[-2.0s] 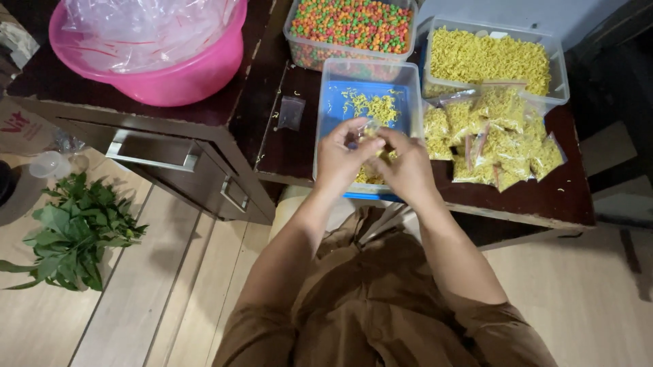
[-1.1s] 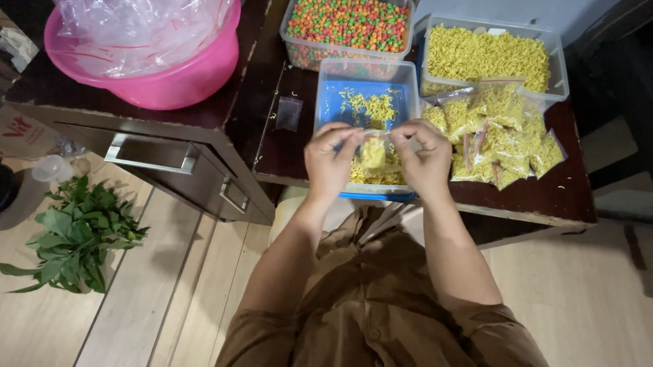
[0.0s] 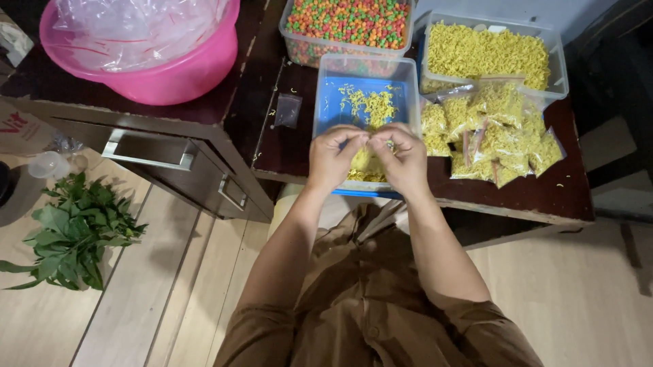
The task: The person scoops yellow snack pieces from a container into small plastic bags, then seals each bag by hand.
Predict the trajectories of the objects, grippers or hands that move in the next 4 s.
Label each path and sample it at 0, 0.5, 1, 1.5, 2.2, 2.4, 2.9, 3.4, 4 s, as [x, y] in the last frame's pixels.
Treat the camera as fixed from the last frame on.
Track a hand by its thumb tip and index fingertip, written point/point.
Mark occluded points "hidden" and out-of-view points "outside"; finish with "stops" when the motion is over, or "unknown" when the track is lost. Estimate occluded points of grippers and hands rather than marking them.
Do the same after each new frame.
small clear zip bag of yellow snacks: [367, 153] [370, 153] [369, 156] [371, 157] [370, 158] [371, 160] [369, 158] [369, 154] [372, 132]
left hand: [365, 137]/[367, 135] [368, 134]/[370, 131] [363, 138]/[365, 136] [371, 143]/[370, 135] [368, 144]/[367, 141] [373, 147]/[372, 142] [368, 144]/[365, 140] [363, 140]/[362, 138] [378, 153]/[370, 135]
right hand: [373, 136]/[372, 140] [386, 131]/[383, 134] [376, 140]/[374, 146] [389, 132]/[381, 136] [379, 141]/[378, 143] [378, 143]/[377, 145] [378, 141]/[377, 142] [384, 137]/[381, 137] [374, 145]/[380, 133]

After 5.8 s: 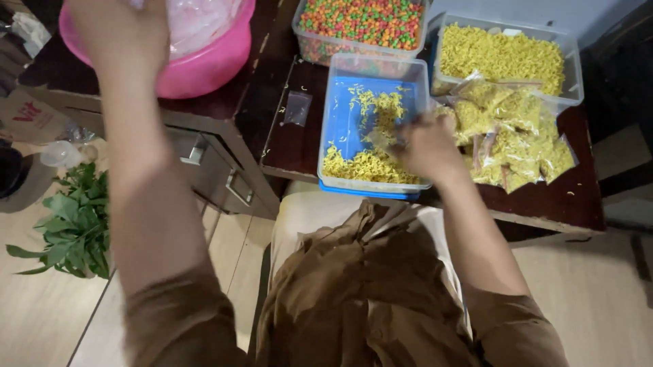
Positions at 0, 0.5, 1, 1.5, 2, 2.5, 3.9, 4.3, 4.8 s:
small clear zip bag: hidden hidden hidden [197, 21] [373, 120] [384, 134] [358, 120] stops
small clear plastic spoon: [382, 140] [368, 137] [369, 129] [383, 105] hidden hidden [370, 155] [373, 163] [388, 123]
right hand: [390, 152]/[393, 143] [383, 151]/[382, 149] [381, 143]/[376, 143] [392, 129]/[392, 116] [385, 136]/[385, 122] [400, 123]/[403, 108] [372, 165]/[368, 164] [382, 156]/[368, 155] [407, 121]/[393, 123]

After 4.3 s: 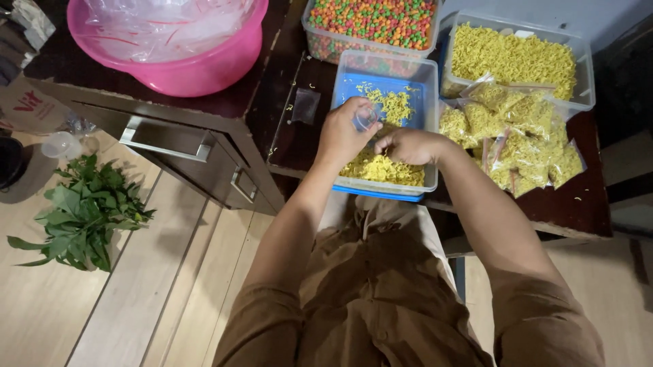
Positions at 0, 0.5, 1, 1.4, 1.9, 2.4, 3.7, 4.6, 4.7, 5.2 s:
small clear zip bag: [364, 119] [366, 120] [370, 116] [362, 110] [364, 115] [364, 117] [367, 117] [367, 118] [373, 124] [340, 104]
small clear plastic spoon: [380, 163] [398, 123] [375, 109] [399, 83] [398, 109] hidden [391, 111] [404, 73] [407, 123] [375, 157]
left hand: [381, 128]/[372, 107] [379, 130]/[371, 109] [382, 132]/[370, 110] [378, 120]/[367, 103] [380, 127]/[372, 106] [381, 128]/[372, 110] [378, 127]/[372, 109] [379, 125]/[377, 111] [376, 128]/[377, 114] [363, 113]/[355, 93]
right hand: [390, 156]/[375, 155] [417, 121]/[403, 123] [383, 121]/[383, 116] [428, 80]/[414, 86] [416, 117]/[414, 119] [371, 166]/[376, 166] [408, 116]/[411, 118] [435, 86]/[425, 105] [433, 116]/[429, 120] [385, 167]/[383, 168]

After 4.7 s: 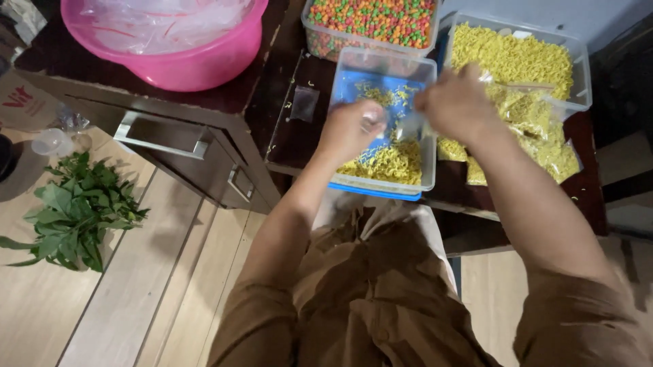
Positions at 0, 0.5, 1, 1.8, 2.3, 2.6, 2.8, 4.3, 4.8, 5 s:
small clear zip bag: [371, 121] [339, 101] [348, 119] [363, 125] [342, 109] [340, 99] [342, 113] [344, 114] [366, 125] [380, 136]
small clear plastic spoon: [406, 120] [373, 155] [384, 149] [368, 116] [404, 77] [382, 128] [366, 139] [401, 103] hidden hidden
left hand: [375, 125]/[376, 111] [362, 110]/[355, 90] [364, 131]/[358, 108] [373, 135]/[363, 111] [362, 119]/[359, 97] [364, 110]/[357, 90] [363, 118]/[355, 97] [362, 121]/[359, 96] [392, 123]/[364, 89] [373, 109]/[372, 92]
right hand: [433, 113]/[428, 118] [384, 164]/[381, 166] [395, 144]/[389, 143] [372, 110]/[377, 115] [428, 86]/[421, 84] [399, 119]/[392, 122] [383, 140]/[377, 141] [422, 106]/[418, 105] [378, 150]/[384, 128] [386, 138]/[389, 111]

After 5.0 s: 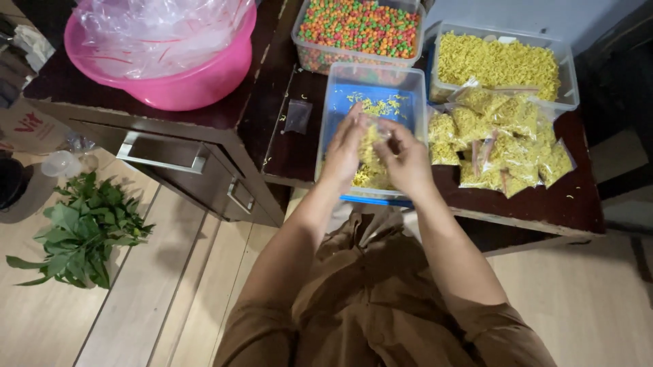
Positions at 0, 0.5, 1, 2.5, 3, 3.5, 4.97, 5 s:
small clear zip bag: [370, 144] [374, 147] [378, 146] [375, 160] [374, 136] [383, 144] [442, 105] [442, 105]
left hand: [362, 118]/[361, 103] [370, 136]/[373, 128] [368, 141]/[362, 123] [373, 148]/[375, 145] [374, 145]/[361, 119] [370, 137]/[359, 113] [205, 53]/[200, 39] [197, 49]/[200, 42]
right hand: [376, 146]/[378, 119] [380, 138]/[378, 135] [393, 132]/[388, 131] [381, 144]/[380, 145] [381, 140]/[377, 136] [382, 153]/[383, 131] [380, 175]/[368, 157] [381, 174]/[376, 163]

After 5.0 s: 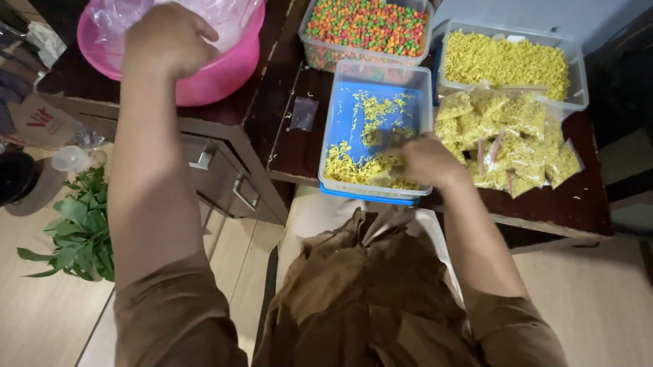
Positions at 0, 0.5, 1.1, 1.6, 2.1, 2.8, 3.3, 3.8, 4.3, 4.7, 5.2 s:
small clear zip bag: hidden hidden [360, 98] [368, 114] [375, 126] [363, 127] [349, 110] [354, 117] [351, 118] stops
small clear plastic spoon: hidden [378, 159] hidden hidden hidden hidden [392, 120] [379, 164] [368, 162] [377, 142] [369, 116]
left hand: [209, 47]/[212, 39] [184, 5]/[178, 42] [339, 76]/[342, 86] [354, 113]/[352, 109] [371, 136]/[373, 116] [366, 147]/[361, 105] [367, 129]/[352, 106] [368, 135]/[352, 118] [367, 130]/[352, 111] [366, 132]/[354, 109] [373, 139]/[358, 113]
right hand: [388, 173]/[383, 162] [393, 158]/[388, 163] [394, 95]/[398, 98] [383, 109]/[388, 112] [370, 124]/[373, 117] [369, 134]/[361, 130] [402, 113]/[399, 112] [390, 159]/[390, 167] [377, 162]/[367, 155] [386, 140]/[372, 135] [381, 118]/[378, 114]

